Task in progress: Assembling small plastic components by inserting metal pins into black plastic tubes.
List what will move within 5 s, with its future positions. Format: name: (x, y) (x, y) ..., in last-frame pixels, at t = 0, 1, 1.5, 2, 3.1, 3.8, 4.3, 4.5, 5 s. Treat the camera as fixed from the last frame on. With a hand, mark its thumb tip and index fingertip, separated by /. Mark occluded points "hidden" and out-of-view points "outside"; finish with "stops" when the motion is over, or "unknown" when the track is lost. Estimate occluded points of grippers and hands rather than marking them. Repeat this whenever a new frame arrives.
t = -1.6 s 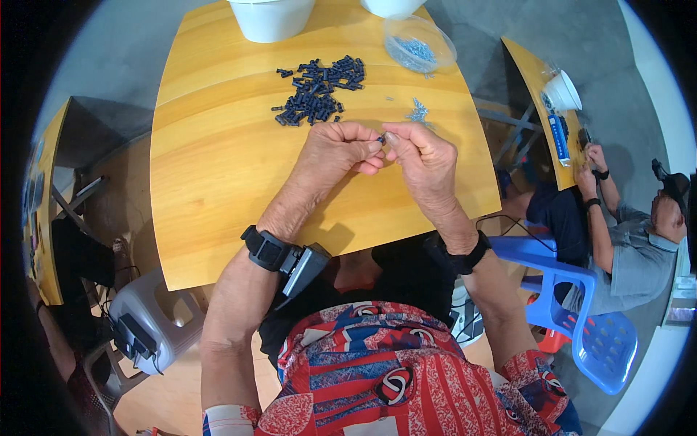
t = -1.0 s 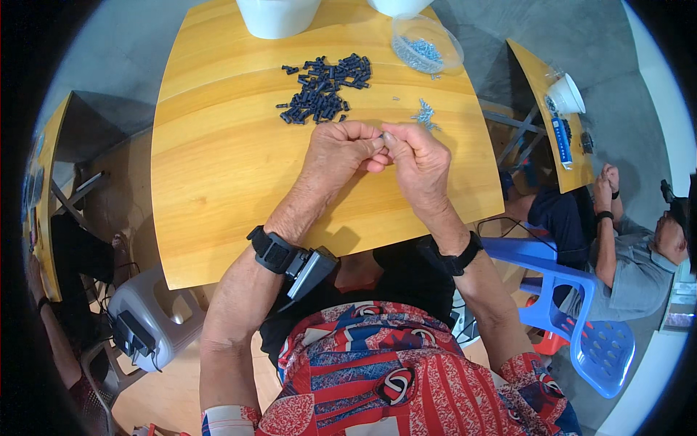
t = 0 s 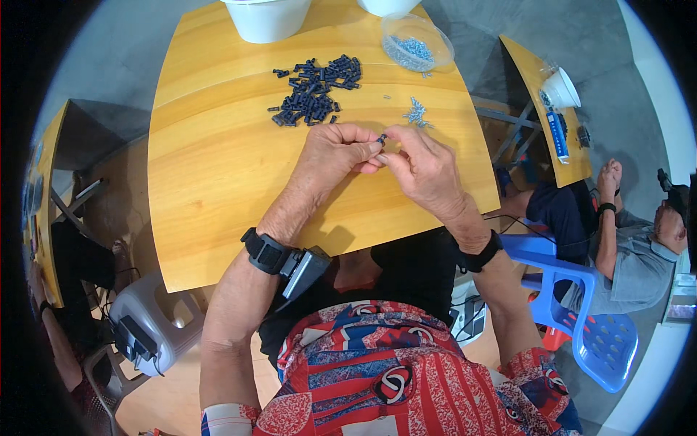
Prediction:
small black plastic tube: (382, 140) hidden hidden hidden hidden (383, 156) (395, 158) (400, 159) hidden
left hand: (376, 145)/(381, 146) (363, 152)/(372, 162) (359, 150)/(369, 158) (362, 149)/(369, 159) (359, 162)/(369, 170) (376, 159)/(383, 166) (362, 166)/(372, 172) (375, 163)/(378, 168) (374, 165)/(377, 164)
right hand: (386, 153)/(394, 138) (363, 178)/(391, 169) (362, 171)/(386, 158) (364, 169)/(386, 153) (354, 187)/(376, 170) (376, 176)/(396, 168) (360, 186)/(379, 177) (404, 177)/(417, 178) (490, 161)/(492, 155)

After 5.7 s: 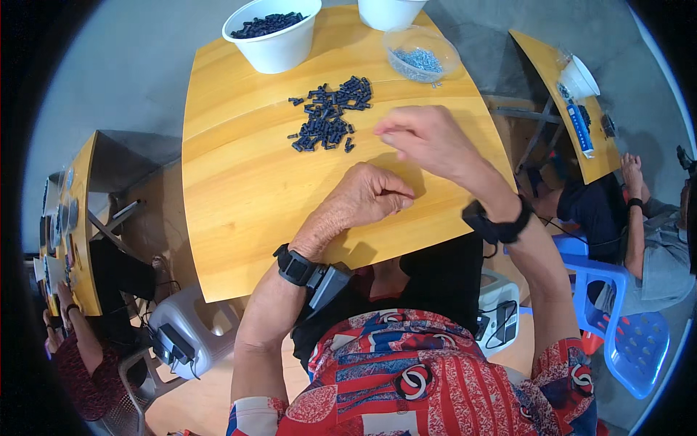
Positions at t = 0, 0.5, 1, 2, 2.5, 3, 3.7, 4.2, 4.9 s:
small black plastic tube: hidden hidden hidden (338, 115) (393, 144) (380, 141) (362, 138) stops
left hand: (406, 204)/(407, 198) (412, 213)/(414, 208) (411, 210)/(413, 207) (410, 208)/(413, 208) (391, 168)/(392, 169) (328, 142)/(326, 139) (341, 150)/(337, 140) (338, 149)/(336, 141) (343, 144)/(340, 138)
right hand: (389, 138)/(384, 135) (357, 137)/(357, 137) (362, 132)/(361, 128) (345, 119)/(345, 116) (397, 142)/(397, 142) (391, 150)/(395, 149) (367, 139)/(370, 139) (394, 176)/(392, 159) (439, 148)/(441, 137)

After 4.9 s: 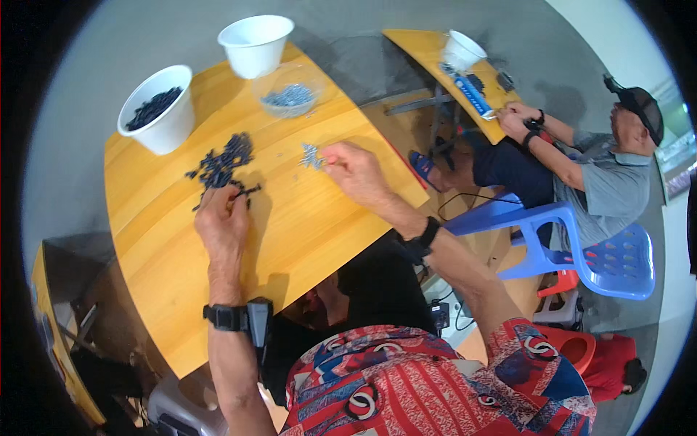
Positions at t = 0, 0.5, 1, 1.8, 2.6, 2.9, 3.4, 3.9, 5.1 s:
left hand: (237, 200)/(233, 195) (265, 212)/(264, 207) (266, 207)/(267, 199) (270, 209)/(271, 202) (279, 208)/(283, 202) (282, 207)/(283, 200) (273, 205)/(276, 194) stops
right hand: (326, 170)/(324, 159) (318, 167)/(316, 160) (335, 162)/(331, 159) (322, 174)/(321, 168) (294, 194)/(287, 197) stops

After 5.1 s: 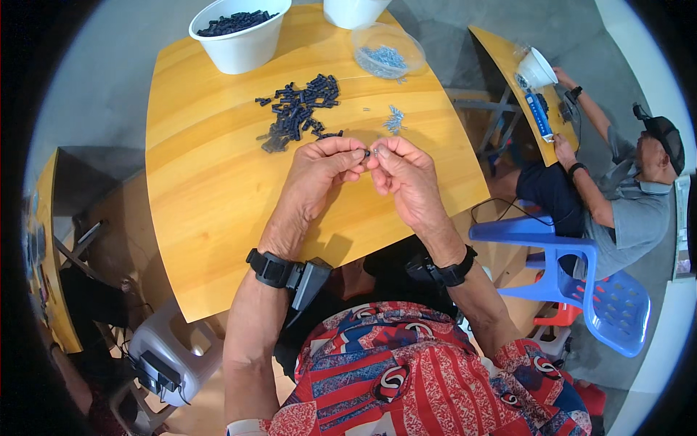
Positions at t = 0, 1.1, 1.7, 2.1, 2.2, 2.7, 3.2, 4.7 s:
left hand: (355, 153)/(360, 148) (359, 163)/(361, 156) (361, 163)/(361, 157) (365, 167)/(367, 163) (367, 168)/(369, 164) (368, 173)/(369, 169) (362, 162)/(364, 161) (366, 166)/(370, 165)

